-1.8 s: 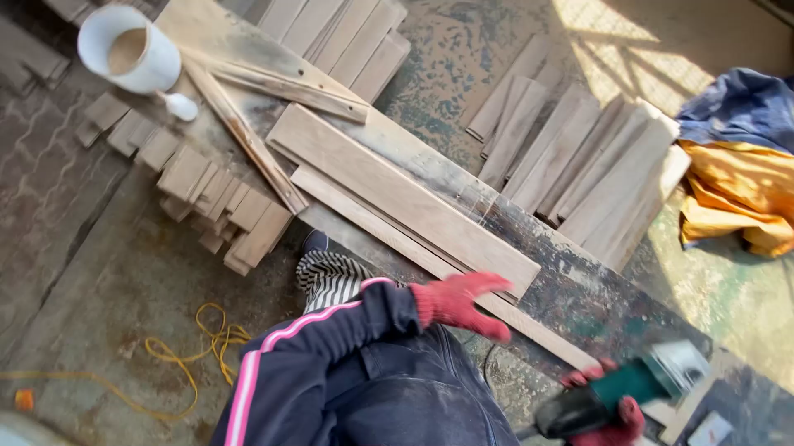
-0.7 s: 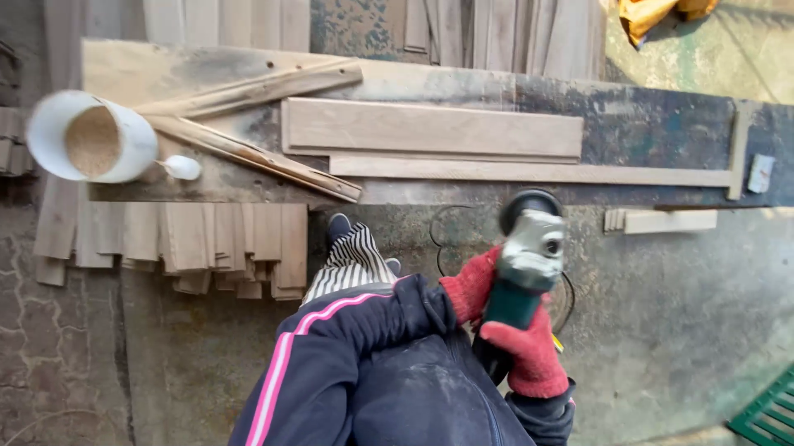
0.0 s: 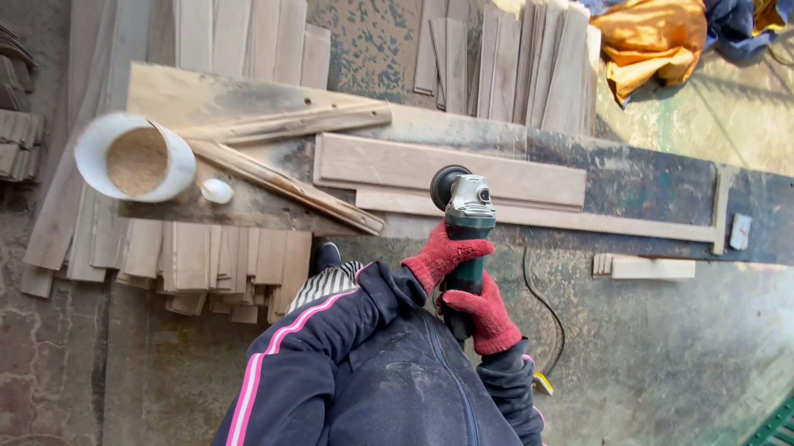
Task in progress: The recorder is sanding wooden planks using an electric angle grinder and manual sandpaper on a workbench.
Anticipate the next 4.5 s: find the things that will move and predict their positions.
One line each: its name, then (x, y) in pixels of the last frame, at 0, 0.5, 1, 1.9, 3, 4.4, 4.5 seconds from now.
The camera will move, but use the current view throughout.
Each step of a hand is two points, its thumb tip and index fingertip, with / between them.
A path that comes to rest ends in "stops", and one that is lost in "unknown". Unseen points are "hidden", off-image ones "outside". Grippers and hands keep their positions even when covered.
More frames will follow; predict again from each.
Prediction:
teal and silver angle grinder: (468, 230) (474, 194) (454, 186) (401, 185) (414, 175) (385, 188) (401, 185)
left hand: (497, 246)/(477, 223) (494, 219)/(472, 203) (481, 206)/(457, 196) (430, 191)/(410, 189) (446, 183)/(426, 181) (416, 192)/(398, 192) (434, 191)/(415, 191)
right hand: (434, 301)/(448, 277) (452, 251)/(464, 237) (437, 243)/(446, 226) (403, 239)/(408, 218) (406, 231)/(414, 214) (389, 240)/(395, 225) (403, 239)/(410, 223)

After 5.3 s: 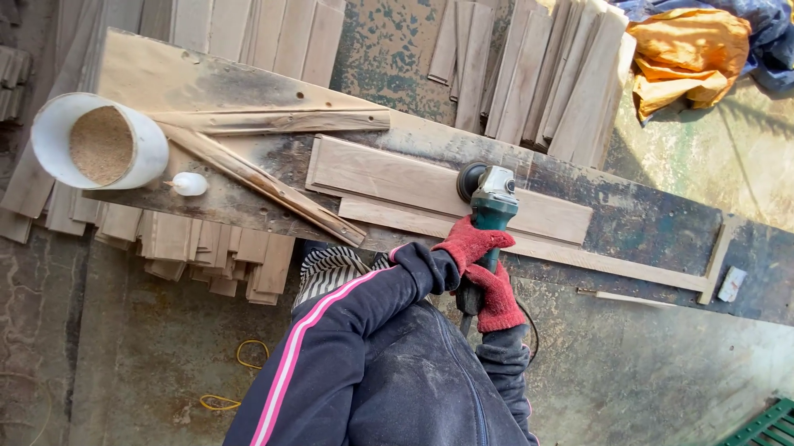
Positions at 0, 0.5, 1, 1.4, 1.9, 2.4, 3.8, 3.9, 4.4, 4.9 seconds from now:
teal and silver angle grinder: (489, 224) (414, 201) (367, 201) (420, 208) (509, 235) (483, 232) (383, 204) (412, 211) (422, 209) (360, 200)
left hand: (511, 243)/(490, 224) (441, 214)/(423, 202) (390, 207)/(375, 200) (440, 222)/(423, 212) (534, 259)/(512, 238) (512, 252)/(487, 233) (413, 213)/(396, 204) (440, 223)/(422, 211) (449, 221)/(432, 207) (389, 202)/(373, 197)
right hand: (463, 270)/(472, 258) (391, 259)/(404, 243) (351, 254)/(364, 236) (402, 264)/(413, 249) (481, 282)/(489, 272) (458, 281)/(467, 271) (368, 259)/(381, 243) (392, 266)/(405, 250) (402, 263)/(414, 249) (352, 257)/(364, 240)

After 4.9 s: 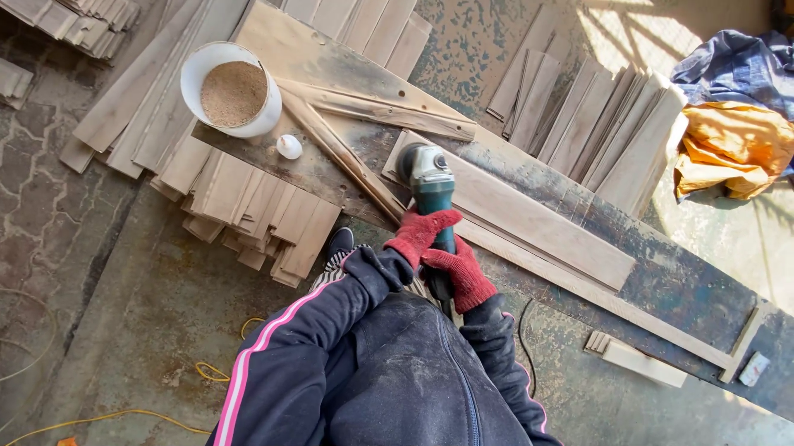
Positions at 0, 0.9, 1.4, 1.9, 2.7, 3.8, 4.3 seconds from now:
teal and silver angle grinder: (433, 204) (499, 230) (484, 221) (427, 200) (537, 255) (442, 219) (445, 225)
left hand: (460, 213)/(438, 205) (521, 251)/(502, 233) (498, 234)/(482, 220) (445, 208)/(426, 203) (555, 281)/(532, 258) (469, 234)/(448, 221) (471, 237)/(448, 228)
right hand: (419, 256)/(429, 243) (470, 275)/(478, 267) (454, 266)/(466, 258) (409, 250)/(421, 237) (505, 291)/(513, 285) (417, 271)/(428, 260) (433, 274)/(443, 260)

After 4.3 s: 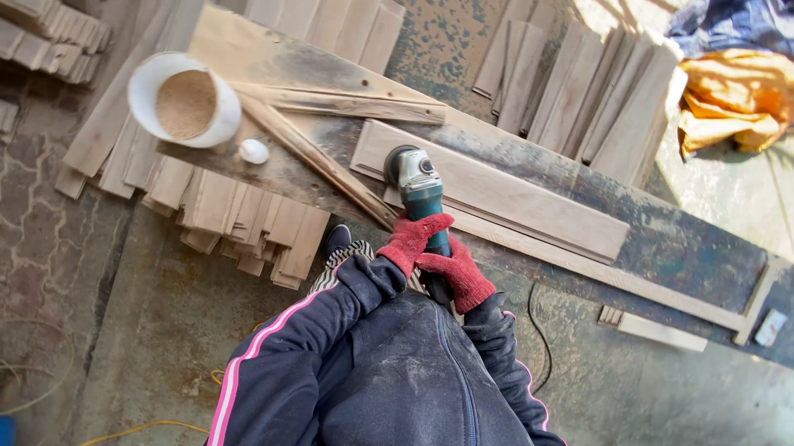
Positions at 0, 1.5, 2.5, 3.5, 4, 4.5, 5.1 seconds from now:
teal and silver angle grinder: (423, 208) (415, 181) (411, 188) (560, 245) (491, 219) (525, 239) (429, 202)
left hand: (452, 217)/(430, 211) (434, 187)/(418, 182) (433, 196)/(418, 193) (577, 271)/(555, 250) (515, 231)/(493, 220) (542, 249)/(524, 236) (459, 203)/(438, 197)
right hand: (413, 258)/(424, 243) (399, 233)/(410, 222) (402, 238)/(412, 226) (533, 281)/(538, 276) (475, 264)/(483, 255) (499, 274)/(507, 272) (419, 247)/(430, 237)

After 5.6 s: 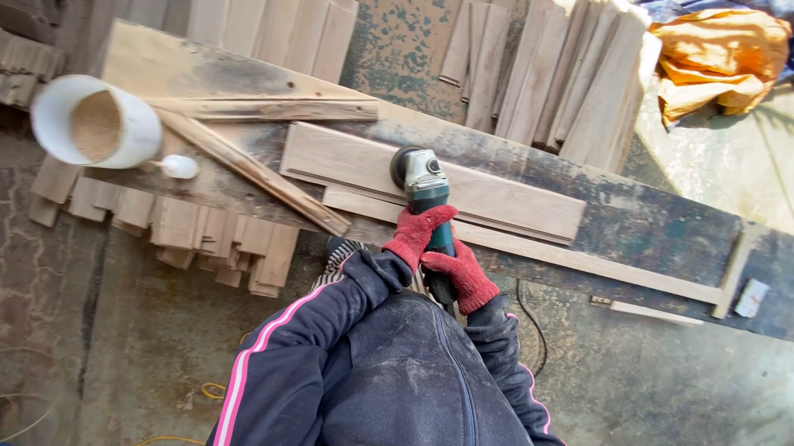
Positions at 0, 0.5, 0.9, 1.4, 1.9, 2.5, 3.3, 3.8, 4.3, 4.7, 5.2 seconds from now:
teal and silver angle grinder: (429, 208) (531, 229) (479, 214) (355, 179) (357, 185) (513, 228) (339, 182) (452, 198) (426, 199) (366, 192) (544, 227)
left hand: (462, 211)/(438, 206) (557, 236)/(533, 222) (506, 216)/(483, 207) (381, 174)/(369, 175) (386, 180)/(372, 181) (540, 241)/(519, 227) (371, 175)/(355, 176) (482, 205)/(461, 196) (453, 203)/(438, 195) (409, 180)/(378, 193) (567, 238)/(546, 225)
right hand: (417, 258)/(429, 250) (514, 272)/(520, 269) (459, 266)/(469, 260) (345, 226)/(359, 220) (353, 236)/(367, 226) (488, 267)/(493, 264) (335, 231)/(350, 220) (433, 246)/(443, 240) (410, 248)/(422, 240) (374, 243)/(385, 231) (528, 266)/(532, 266)

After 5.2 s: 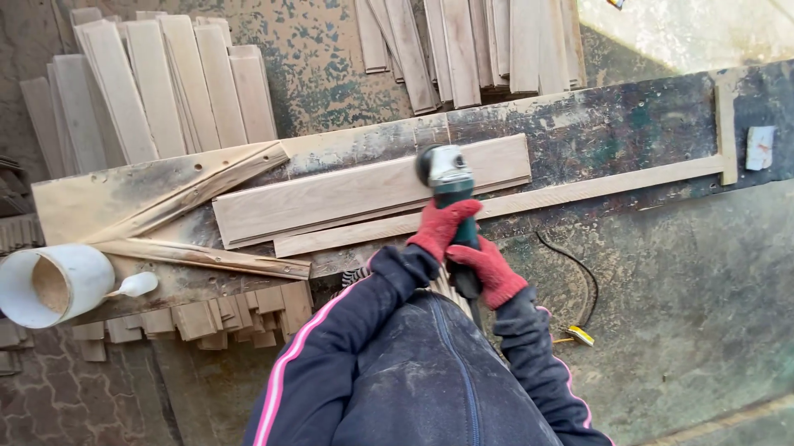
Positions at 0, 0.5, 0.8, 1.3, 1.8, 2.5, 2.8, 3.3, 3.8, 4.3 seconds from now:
teal and silver angle grinder: (454, 204) (412, 224) (451, 224) (390, 235) (366, 233) (372, 233) (301, 235) (299, 230) (357, 227) (247, 250)
left hand: (481, 205)/(463, 198) (452, 220)/(430, 218) (474, 228)/(457, 217) (424, 230)/(407, 228) (395, 233)/(383, 226) (400, 230)/(387, 225) (330, 221)/(322, 220) (326, 221)/(318, 219) (387, 223)/(378, 215) (272, 228)/(273, 233)
right hand: (448, 251)/(457, 247) (418, 278)/(427, 266) (436, 275)/(444, 269) (397, 286)/(406, 276) (368, 287)/(380, 277) (362, 287)/(377, 281) (308, 285)/(324, 274) (303, 280)/(320, 266) (351, 282)/(364, 273) (257, 300)/(276, 282)

